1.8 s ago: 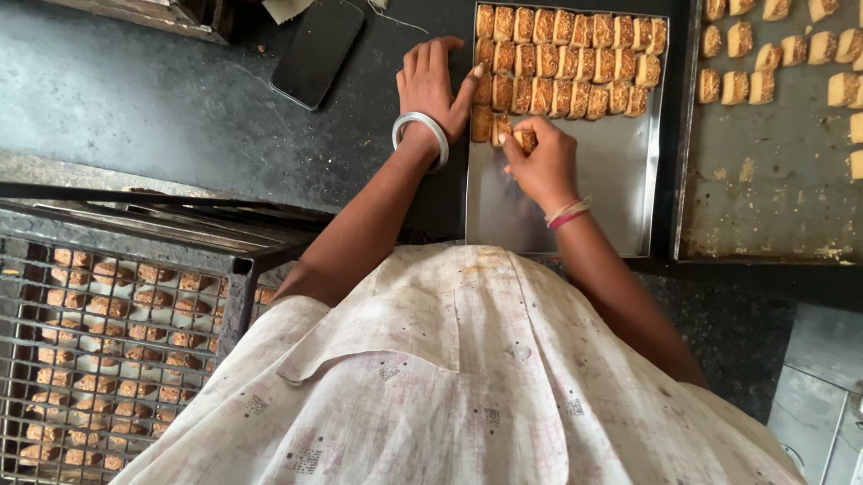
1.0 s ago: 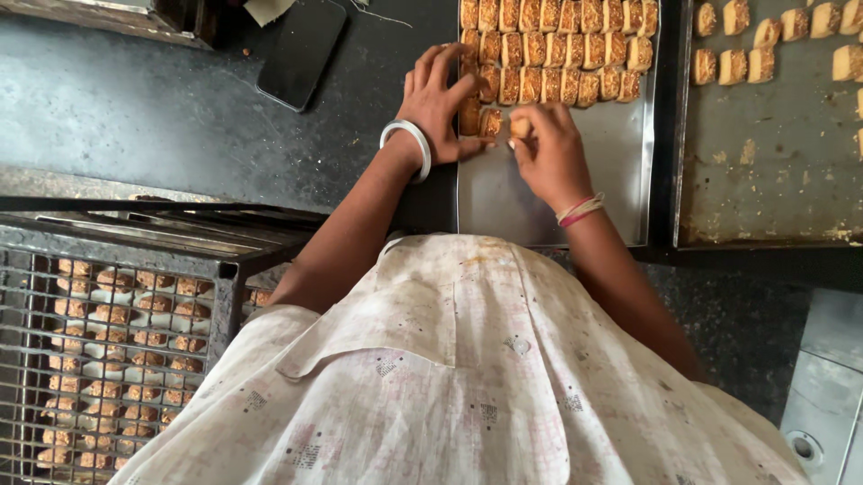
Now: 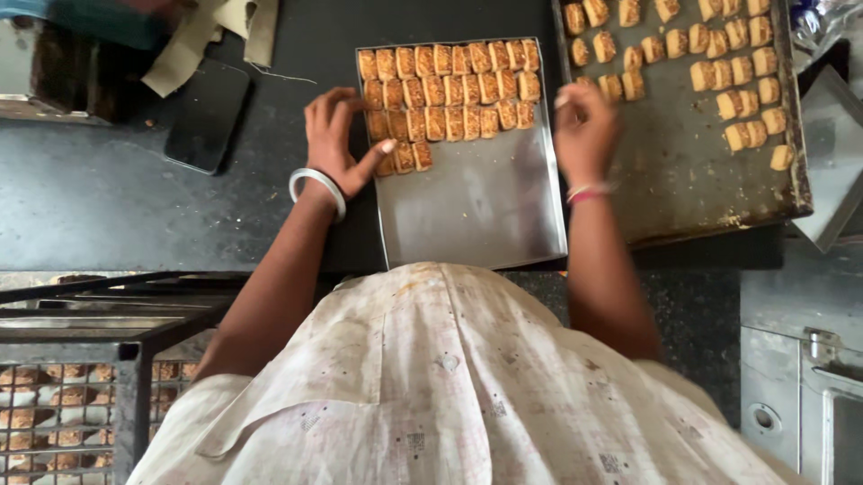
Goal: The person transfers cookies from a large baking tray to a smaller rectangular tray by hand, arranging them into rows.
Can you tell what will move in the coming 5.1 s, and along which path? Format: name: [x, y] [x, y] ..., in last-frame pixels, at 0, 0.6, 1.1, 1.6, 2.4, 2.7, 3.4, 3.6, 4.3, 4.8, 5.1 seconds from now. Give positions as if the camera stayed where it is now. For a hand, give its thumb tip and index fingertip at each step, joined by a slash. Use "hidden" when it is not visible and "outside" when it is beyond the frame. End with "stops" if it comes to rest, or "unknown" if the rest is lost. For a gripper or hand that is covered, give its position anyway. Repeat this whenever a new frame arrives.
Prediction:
bunch of three golden cookies: [611, 88] [620, 81] [668, 80] [599, 106] [462, 149] [468, 145] [468, 152] [468, 148] [462, 153] [470, 146] [471, 140]
left hand: [393, 145]/[364, 104] [400, 121]/[368, 88] [399, 118]/[365, 88] [397, 121]/[366, 91] [380, 120]/[357, 91] [381, 123]/[357, 95] [384, 122]/[359, 96] [384, 122]/[358, 95] [383, 123]/[359, 94] [390, 119]/[367, 91] [394, 117]/[368, 89]
right hand: [560, 105]/[562, 92] [612, 90]/[624, 68] [657, 81]/[677, 54] [583, 117]/[606, 84] [452, 151]/[477, 132] [465, 147]/[490, 128] [470, 158]/[487, 141] [469, 152]/[483, 134] [479, 175]/[488, 143] [491, 156]/[501, 119] [543, 146]/[540, 153]

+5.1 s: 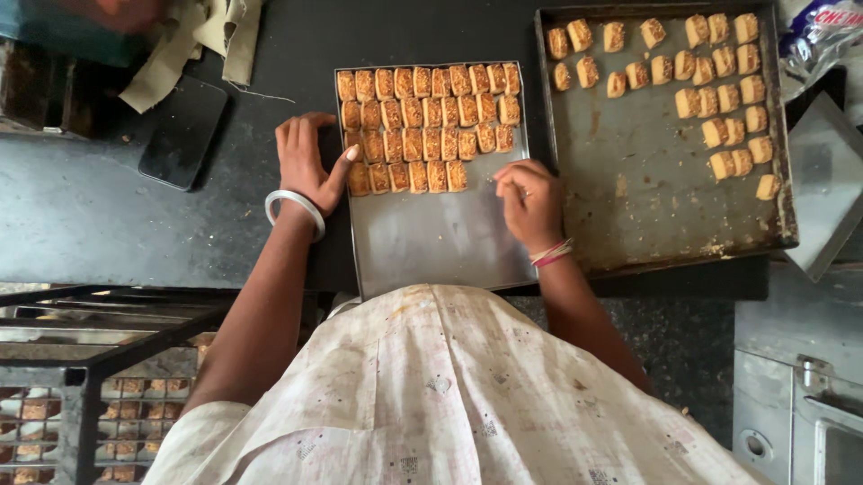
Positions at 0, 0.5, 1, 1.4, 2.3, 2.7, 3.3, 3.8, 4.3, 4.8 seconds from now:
bunch of three golden cookies: [588, 77] [595, 71] [585, 63] [566, 65] [491, 156] stops
left hand: [354, 149]/[328, 121] [355, 134]/[322, 108] [353, 136]/[321, 112] [348, 136]/[318, 111] [350, 137]/[322, 110] [349, 141]/[323, 114] [354, 135]/[325, 110] [355, 135]/[324, 109] [359, 142]/[329, 112] [432, 181]/[426, 136]
right hand: [507, 174]/[504, 181] [617, 87]/[617, 67] [586, 71]/[589, 43] [557, 80]/[569, 41] [484, 162]/[502, 132] [494, 163]/[498, 133] [511, 159]/[516, 132] [521, 160]/[521, 131] [514, 157]/[509, 126] [502, 162]/[509, 136]

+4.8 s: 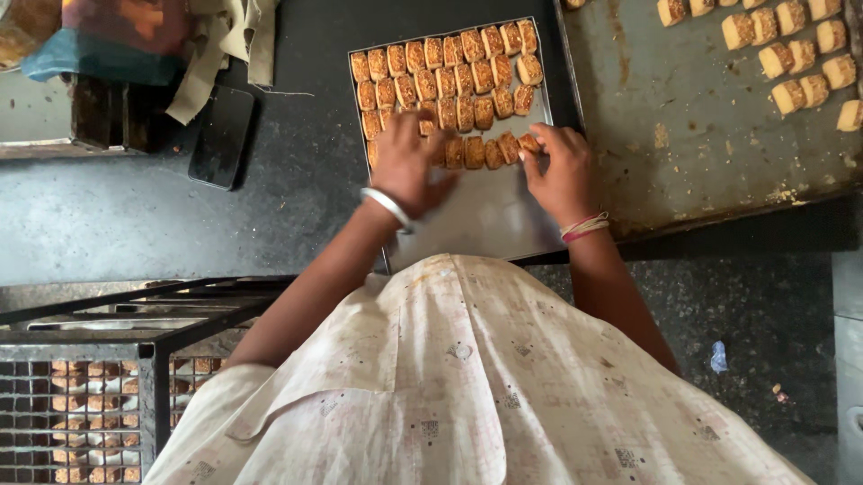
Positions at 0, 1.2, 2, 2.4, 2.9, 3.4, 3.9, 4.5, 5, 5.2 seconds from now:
bunch of three golden cookies: [511, 148] [507, 144] [514, 142] [494, 144] stops
pair of golden cookies: [800, 93] [800, 93] [800, 93] [800, 93] [761, 109] [618, 115] [529, 128] [536, 118] [540, 131] [525, 140]
left hand: [457, 176]/[449, 133] [412, 181]/[408, 147] [506, 158]/[506, 138] [507, 164]/[505, 135] [532, 178]/[528, 132] [505, 182]/[495, 146] [476, 203]/[469, 169] [460, 208]/[457, 174] [435, 211]/[428, 179] [436, 211]/[429, 180]
right hand: [526, 152]/[531, 126] [532, 154]/[524, 127] [538, 149]/[525, 126] [577, 135]/[581, 107] [737, 121]/[759, 96] [615, 124]/[627, 97] [524, 126]/[534, 102] [534, 128]/[536, 107] [552, 150]/[549, 128] [517, 169]/[528, 130]

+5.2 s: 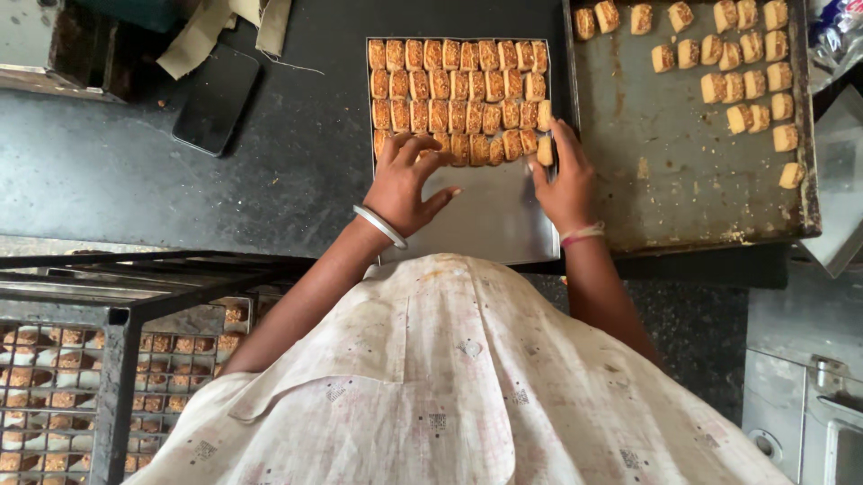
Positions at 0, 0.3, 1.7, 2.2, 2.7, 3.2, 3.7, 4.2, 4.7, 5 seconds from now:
small rectangular metal tray: [462, 150] [462, 150] [462, 150] [462, 150] [462, 150] [462, 150] [374, 141] [247, 133] stops
pair of golden cookies: [545, 133] [545, 127] [484, 85] stops
bunch of four golden cookies: [750, 119] [750, 119] [790, 123] [777, 98] [740, 93] [588, 144] [421, 166] [357, 177] [372, 165] [367, 168]
left hand: [453, 193]/[451, 159] [454, 193]/[452, 158] [520, 190]/[521, 161] [522, 186]/[520, 162] [491, 185]/[488, 162] [322, 151]/[296, 127] [331, 189]/[285, 125] [344, 194]/[292, 139] [358, 207]/[325, 159] [347, 197]/[339, 178]
right hand: [534, 161]/[552, 123] [545, 159]/[552, 130] [791, 140]/[804, 114] [781, 100]/[809, 67] [729, 106]/[768, 59] [568, 152]/[608, 109] [405, 177]/[417, 132] [348, 191]/[339, 146] [363, 174]/[364, 133] [358, 177]/[356, 143]

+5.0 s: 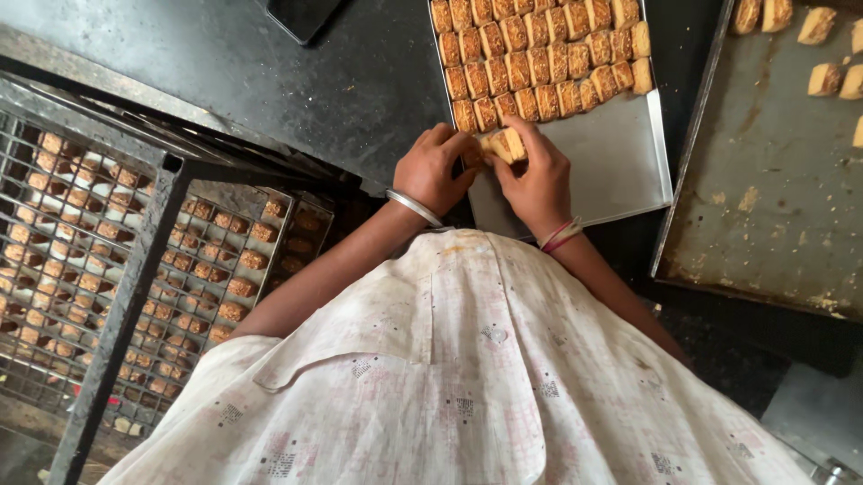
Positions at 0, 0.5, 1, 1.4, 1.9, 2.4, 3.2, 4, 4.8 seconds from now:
small rectangular metal tray: [550, 100] [550, 100] [550, 100] [550, 100] [550, 100] [550, 100] [566, 89] [562, 55] [562, 55]
bunch of four golden cookies: [502, 147] [506, 147] [503, 142] [502, 141] [500, 139] [512, 134] [498, 125] [501, 92] [501, 92]
bunch of three golden cookies: [841, 81] [841, 81] [841, 81] [841, 81] [841, 81] [841, 81] [841, 81] outside [772, 106]
left hand: [473, 173]/[473, 151] [481, 176]/[477, 145] [478, 167]/[476, 140] [481, 172]/[476, 137] [490, 172]/[487, 133] [500, 152]/[505, 138] [505, 154]/[514, 136] [693, 216]/[680, 201] [682, 206]/[673, 199]
right hand: [494, 155]/[509, 118] [500, 150]/[516, 121] [500, 142]/[523, 119] [504, 150]/[523, 127] [517, 150]/[540, 108] [545, 133]/[551, 115] [555, 154]/[564, 128] [860, 76]/outside [761, 122]/[784, 96]

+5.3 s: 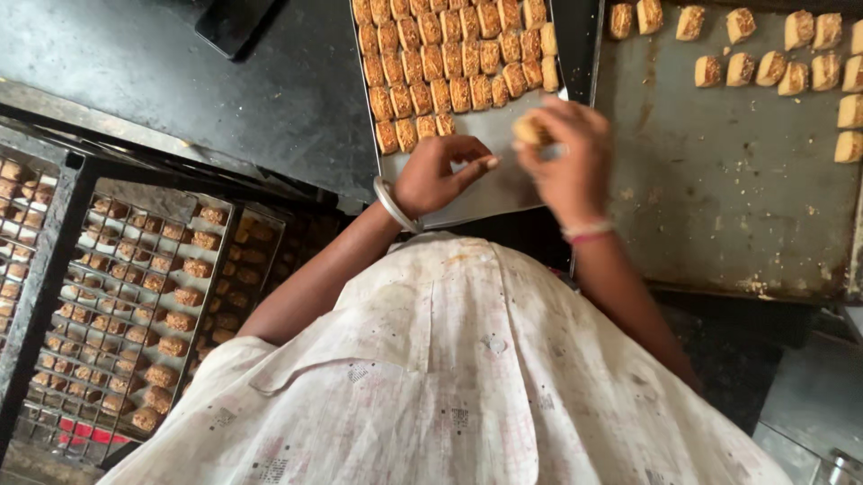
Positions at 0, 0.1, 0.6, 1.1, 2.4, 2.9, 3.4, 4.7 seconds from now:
bunch of three golden cookies: [533, 131] [490, 136] [492, 127] [475, 116] [535, 57] [535, 57] [535, 57] hidden
small bunch of golden cookies: [740, 69] [740, 69] [740, 69] [740, 69] [704, 43] [681, 107] [645, 171] [570, 104]
left hand: [496, 164]/[493, 162] [486, 157]/[482, 152] [480, 153]/[477, 128] [461, 141]/[461, 130] [570, 151]/[574, 130] [555, 145]/[554, 123] [552, 153]/[553, 132] [542, 145]/[548, 113]
right hand: [527, 146]/[541, 113] [486, 151]/[496, 113] [518, 144]/[519, 107] [492, 132]/[498, 103] [678, 49]/[720, 22] [664, 110]/[697, 85] [628, 180]/[650, 154] [591, 118]/[592, 88]

